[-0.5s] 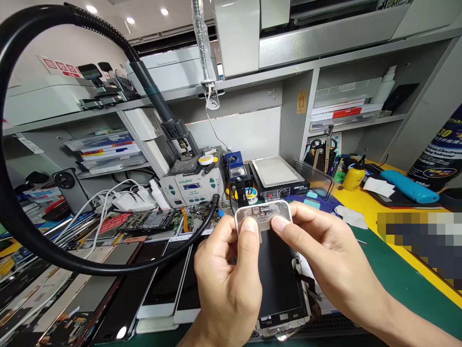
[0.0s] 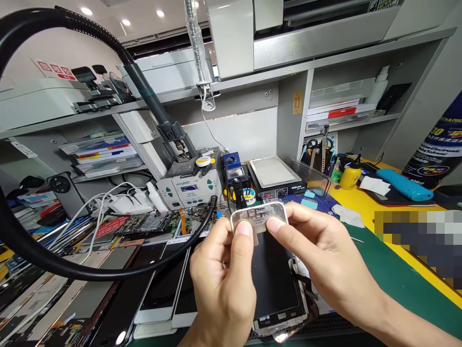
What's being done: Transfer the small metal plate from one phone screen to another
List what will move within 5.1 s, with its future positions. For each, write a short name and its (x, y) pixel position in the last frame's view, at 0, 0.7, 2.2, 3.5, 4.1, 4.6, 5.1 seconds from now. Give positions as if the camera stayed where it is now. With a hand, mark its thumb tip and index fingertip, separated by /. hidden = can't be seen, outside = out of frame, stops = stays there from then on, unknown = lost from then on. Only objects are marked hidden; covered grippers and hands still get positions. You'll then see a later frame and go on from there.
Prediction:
left hand: (245, 223)/(244, 258) (245, 224)/(241, 263) (251, 227)/(250, 262) (249, 227)/(247, 264) (245, 226)/(243, 265) (251, 227)/(254, 248) (248, 222)/(247, 249)
right hand: (267, 218)/(269, 237) (266, 215)/(267, 238) (270, 214)/(271, 238) (268, 211)/(272, 238) (268, 211)/(278, 242) (269, 214)/(266, 236) (266, 215)/(257, 229)

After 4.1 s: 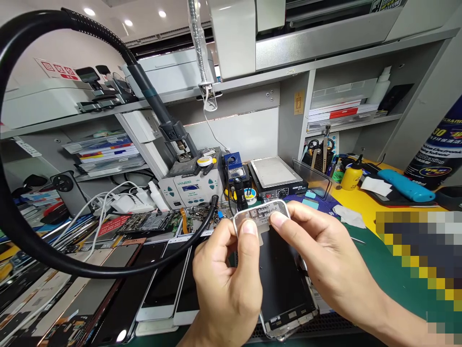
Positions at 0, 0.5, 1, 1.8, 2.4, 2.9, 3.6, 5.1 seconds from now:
white-framed phone screen with black backing: (276, 266) (272, 268) (271, 268) (268, 267) (268, 270) stops
left hand: (246, 226)/(244, 263) (253, 226)/(256, 247) (250, 221)/(248, 248) (254, 226)/(250, 250) (251, 221)/(255, 241) (247, 226)/(250, 253) (248, 227)/(256, 248) (249, 226)/(255, 247)
right hand: (270, 210)/(280, 241) (270, 213)/(267, 235) (268, 214)/(258, 228) (266, 217)/(257, 228) (268, 218)/(272, 242) (263, 220)/(273, 239) (266, 220)/(275, 243) (266, 221)/(277, 246)

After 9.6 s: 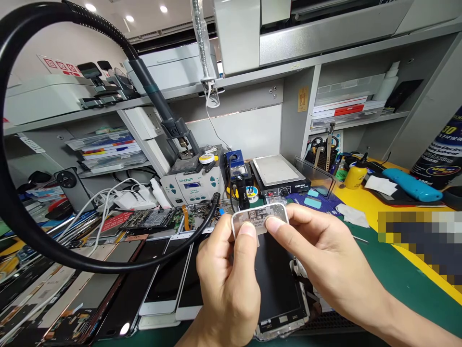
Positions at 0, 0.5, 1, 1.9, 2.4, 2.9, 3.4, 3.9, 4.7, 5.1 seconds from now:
left hand: (245, 223)/(251, 246) (244, 223)/(252, 246) (244, 223)/(247, 254) (242, 223)/(243, 259) stops
right hand: (266, 218)/(270, 239) (265, 219)/(271, 240) (264, 219)/(272, 242) (264, 221)/(274, 242) (264, 221)/(277, 245) stops

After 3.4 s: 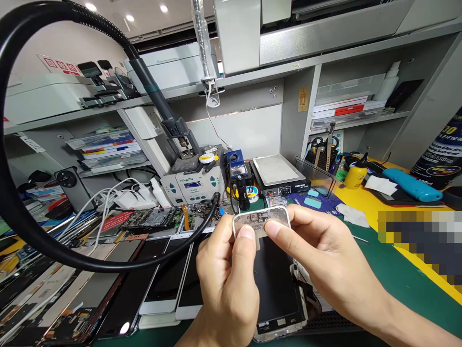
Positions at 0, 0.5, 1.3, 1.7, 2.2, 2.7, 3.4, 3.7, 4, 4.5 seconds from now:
right hand: (266, 221)/(278, 244) (265, 222)/(277, 245) (264, 220)/(278, 244) (265, 223)/(277, 245) (266, 221)/(276, 244) (264, 222)/(278, 245) (265, 225)/(262, 229) (261, 224)/(269, 243) (261, 221)/(265, 239) (260, 223)/(268, 245)

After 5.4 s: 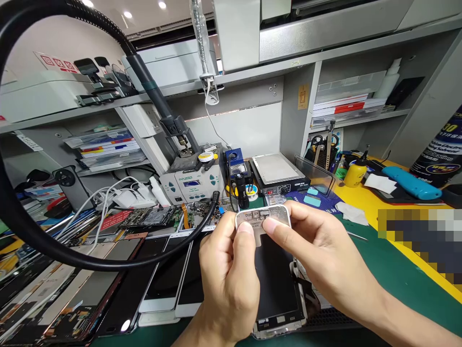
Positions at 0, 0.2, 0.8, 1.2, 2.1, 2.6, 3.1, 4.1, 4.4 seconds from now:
right hand: (263, 218)/(289, 243) (262, 219)/(288, 242) (262, 221)/(285, 243) (261, 220)/(282, 243) (262, 219)/(271, 240) stops

